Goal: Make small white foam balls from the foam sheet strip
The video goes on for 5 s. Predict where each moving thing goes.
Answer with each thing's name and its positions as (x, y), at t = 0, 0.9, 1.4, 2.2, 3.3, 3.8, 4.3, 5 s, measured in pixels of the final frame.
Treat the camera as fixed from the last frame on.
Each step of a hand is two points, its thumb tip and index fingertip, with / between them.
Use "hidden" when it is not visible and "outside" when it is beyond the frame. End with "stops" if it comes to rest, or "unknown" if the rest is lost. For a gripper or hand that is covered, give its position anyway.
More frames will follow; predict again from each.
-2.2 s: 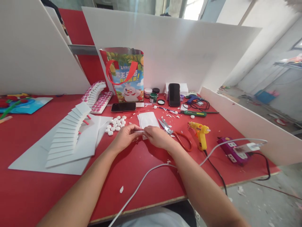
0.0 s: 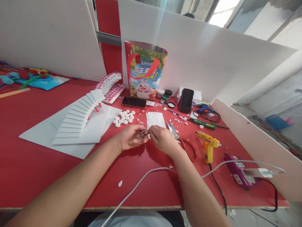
thin white foam sheet strip: (146, 131) (149, 127) (151, 128) (153, 129) (153, 132) (156, 139) (161, 140) (154, 137)
left hand: (147, 129)/(145, 134) (148, 126)/(147, 129) (147, 128)/(151, 127) (151, 127)/(156, 126) (151, 127)/(154, 128) (150, 125)/(152, 126) (151, 125)/(152, 127) (148, 124)/(149, 125)
right hand: (150, 132)/(150, 137) (151, 126)/(151, 134) (151, 126)/(154, 134) (154, 126)/(155, 133) (151, 126)/(156, 135) (153, 120)/(150, 128) (151, 126)/(152, 129) (149, 130)/(152, 126)

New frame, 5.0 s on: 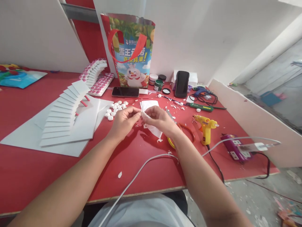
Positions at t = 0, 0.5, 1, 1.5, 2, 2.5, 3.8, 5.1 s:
right hand: (144, 119)/(147, 115) (145, 114)/(146, 120) (144, 113)/(147, 118) (145, 115)/(149, 118) (146, 117)/(148, 120) (147, 116)/(148, 120) (145, 110)/(144, 121) (146, 115)/(150, 116)

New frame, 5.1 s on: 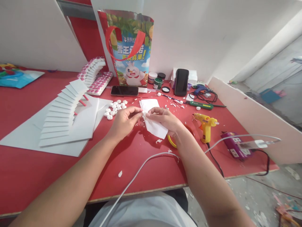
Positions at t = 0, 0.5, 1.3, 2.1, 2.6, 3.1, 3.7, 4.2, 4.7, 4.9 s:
thin white foam sheet strip: (154, 126) (149, 125) (150, 126) (154, 125) (152, 123) (151, 122) (150, 124) (149, 118) (148, 116) (153, 120)
right hand: (145, 114)/(149, 115) (144, 114)/(146, 121) (147, 109)/(147, 119) (145, 110)/(148, 115) (144, 114)/(147, 119) (144, 113)/(145, 120) (144, 112)/(147, 117) (146, 113)/(147, 116) (144, 112)/(148, 115) (154, 99)/(148, 112)

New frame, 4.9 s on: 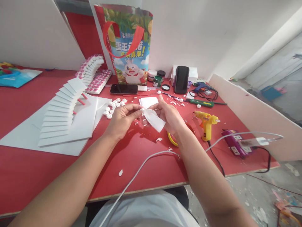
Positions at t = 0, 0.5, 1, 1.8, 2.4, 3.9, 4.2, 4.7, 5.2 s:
thin white foam sheet strip: (153, 119) (152, 121) (145, 114) (145, 112) (146, 112) (145, 113) (147, 113) (153, 117) (145, 112)
right hand: (153, 97)/(148, 110) (146, 110)/(141, 112) (144, 111)/(147, 116) (146, 111)/(147, 114) (145, 110)/(149, 115) (146, 111)/(148, 118) (144, 111)/(147, 117) (149, 105)/(148, 114) (145, 112)/(144, 113)

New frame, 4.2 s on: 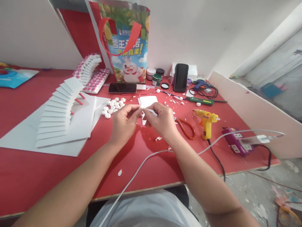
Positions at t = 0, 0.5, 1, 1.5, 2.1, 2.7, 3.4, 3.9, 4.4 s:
thin white foam sheet strip: (146, 112) (152, 115) (144, 111) (143, 109) (145, 110) (143, 110) (151, 114) (147, 113) (142, 109)
left hand: (144, 108)/(143, 108) (144, 110)/(144, 110) (145, 109)/(143, 109) (142, 109)/(144, 107) (146, 111)/(150, 108) (142, 109)/(144, 110) (143, 108)/(145, 109) (143, 108)/(144, 108) (142, 107)/(141, 108)
right hand: (143, 110)/(146, 116) (148, 104)/(147, 113) (144, 111)/(143, 112) (142, 107)/(143, 114) (145, 109)/(148, 115) (143, 111)/(147, 116) (148, 107)/(143, 110) (145, 105)/(143, 109) (141, 110)/(143, 112)

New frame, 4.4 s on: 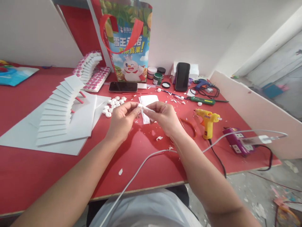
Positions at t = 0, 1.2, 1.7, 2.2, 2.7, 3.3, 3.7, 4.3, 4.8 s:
left hand: (143, 107)/(143, 107) (145, 107)/(148, 107) (141, 105)/(145, 104) (142, 105)/(146, 105) (143, 106)/(146, 105) (144, 105)/(145, 105) (146, 108)/(150, 109) (148, 109)/(149, 109) (143, 105)/(147, 105)
right hand: (142, 109)/(145, 112) (146, 105)/(147, 113) (145, 113)/(136, 114) (146, 108)/(140, 113) (143, 108)/(146, 113) (144, 108)/(145, 115) (146, 109)/(147, 116) (146, 110)/(147, 117) (149, 105)/(142, 112)

